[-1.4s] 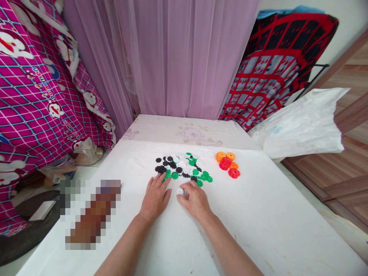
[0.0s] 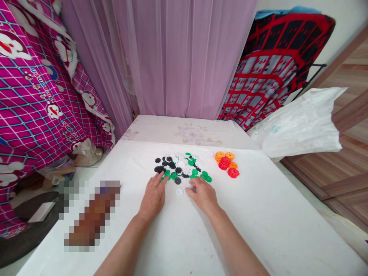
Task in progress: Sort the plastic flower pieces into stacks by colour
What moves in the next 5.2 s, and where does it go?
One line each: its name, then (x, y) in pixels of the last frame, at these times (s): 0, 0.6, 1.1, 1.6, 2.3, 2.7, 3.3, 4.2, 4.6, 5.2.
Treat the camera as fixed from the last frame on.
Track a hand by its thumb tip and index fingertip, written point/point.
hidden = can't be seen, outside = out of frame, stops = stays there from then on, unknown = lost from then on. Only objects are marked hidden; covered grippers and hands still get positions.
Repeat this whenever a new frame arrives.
white plastic flower piece: (189, 186) (187, 187) (179, 190) (179, 192) (179, 192) hidden hidden hidden hidden hidden
white plastic flower piece: hidden hidden hidden (204, 185) (209, 186) (181, 190) stops
left hand: (162, 187)/(169, 177) (159, 184)/(160, 175) stops
right hand: (189, 188)/(189, 184) (187, 191)/(188, 187) (180, 194)/(180, 189) (198, 184)/(198, 186) (207, 188)/(208, 187) (181, 193)/(180, 189) (181, 192)/(180, 189) (196, 178)/(193, 172) (202, 177)/(201, 175) (200, 179)/(201, 177)

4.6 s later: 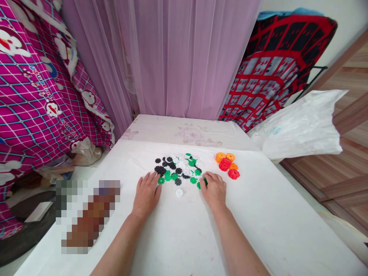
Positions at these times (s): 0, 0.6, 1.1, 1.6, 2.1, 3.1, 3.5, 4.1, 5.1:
white plastic flower piece: hidden (200, 179) (182, 189) (179, 192) (179, 192) (179, 192) hidden hidden hidden
white plastic flower piece: hidden hidden hidden hidden hidden (196, 176) (179, 191) stops
right hand: (202, 178)/(202, 176) (200, 180)/(201, 178) (183, 192)/(181, 188) (179, 194)/(178, 190) (196, 177)/(193, 170) (197, 177)/(198, 176) (181, 193)/(180, 189) (180, 196)/(179, 188) (194, 172)/(194, 168)

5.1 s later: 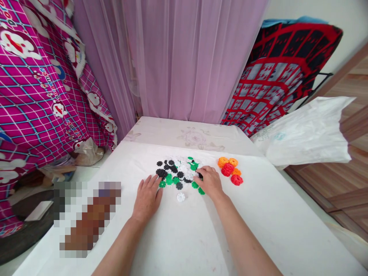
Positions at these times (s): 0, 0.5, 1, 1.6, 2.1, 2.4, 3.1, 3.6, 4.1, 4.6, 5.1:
white plastic flower piece: (195, 175) (196, 176) (183, 194) (181, 196) (181, 196) (181, 196) (181, 196) hidden hidden hidden hidden
white plastic flower piece: hidden hidden hidden hidden hidden (191, 177) (200, 182) (182, 194) (181, 196) stops
right hand: (196, 176)/(196, 172) (197, 179)/(196, 174) (186, 198)/(184, 193) (183, 199)/(181, 194) (188, 179)/(188, 173) (189, 179)/(189, 176) (200, 185)/(201, 182) (183, 198)/(182, 194) (183, 197)/(182, 193) (197, 186)/(192, 181) (196, 181)/(197, 177)

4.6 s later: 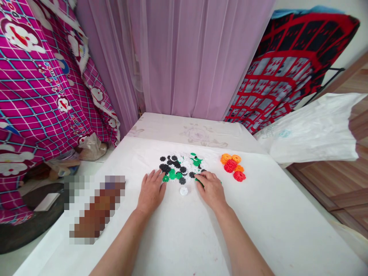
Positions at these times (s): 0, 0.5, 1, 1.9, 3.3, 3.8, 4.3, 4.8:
white plastic flower piece: hidden (199, 174) (198, 177) (190, 185) (185, 188) stops
right hand: (199, 181)/(195, 176) (199, 176)/(200, 173) (198, 180)/(198, 177) (189, 189)/(187, 186) (189, 192)/(188, 189) (187, 193)/(185, 189) (189, 180)/(181, 177) (199, 181)/(193, 179)

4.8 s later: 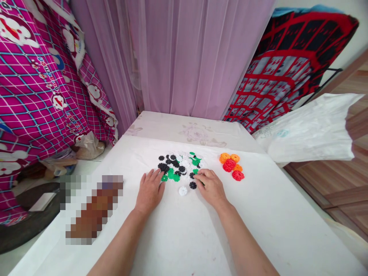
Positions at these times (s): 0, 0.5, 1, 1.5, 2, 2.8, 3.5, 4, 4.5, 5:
white plastic flower piece: hidden (189, 177) (184, 189) (183, 190) (183, 190) hidden hidden hidden hidden hidden
right hand: (198, 180)/(192, 178) (191, 180)/(190, 177) (187, 192)/(187, 189) (189, 188)/(187, 188) (185, 176)/(188, 174) (188, 191)/(187, 189) (187, 173)/(183, 166) (197, 175)/(193, 176) (198, 170)/(195, 164) (196, 170)/(194, 165)

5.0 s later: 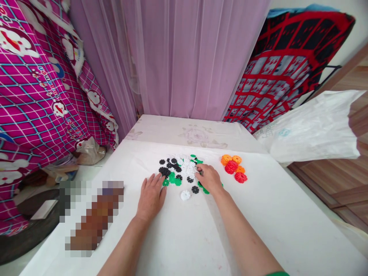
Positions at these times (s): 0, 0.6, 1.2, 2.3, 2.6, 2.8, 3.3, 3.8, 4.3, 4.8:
white plastic flower piece: (197, 169) (197, 172) (185, 193) (185, 194) (185, 195) (185, 195) (185, 194) (185, 194) hidden hidden
white plastic flower piece: hidden hidden hidden hidden hidden hidden (191, 177) (193, 181) (186, 193) (185, 194)
right hand: (197, 173)/(195, 168) (198, 175)/(198, 168) (189, 197)/(186, 188) (185, 202)/(180, 186) (186, 200)/(179, 190) (185, 201)/(179, 190) (192, 180)/(191, 176) (195, 185)/(195, 179) (190, 197)/(189, 187) (205, 185)/(202, 183)

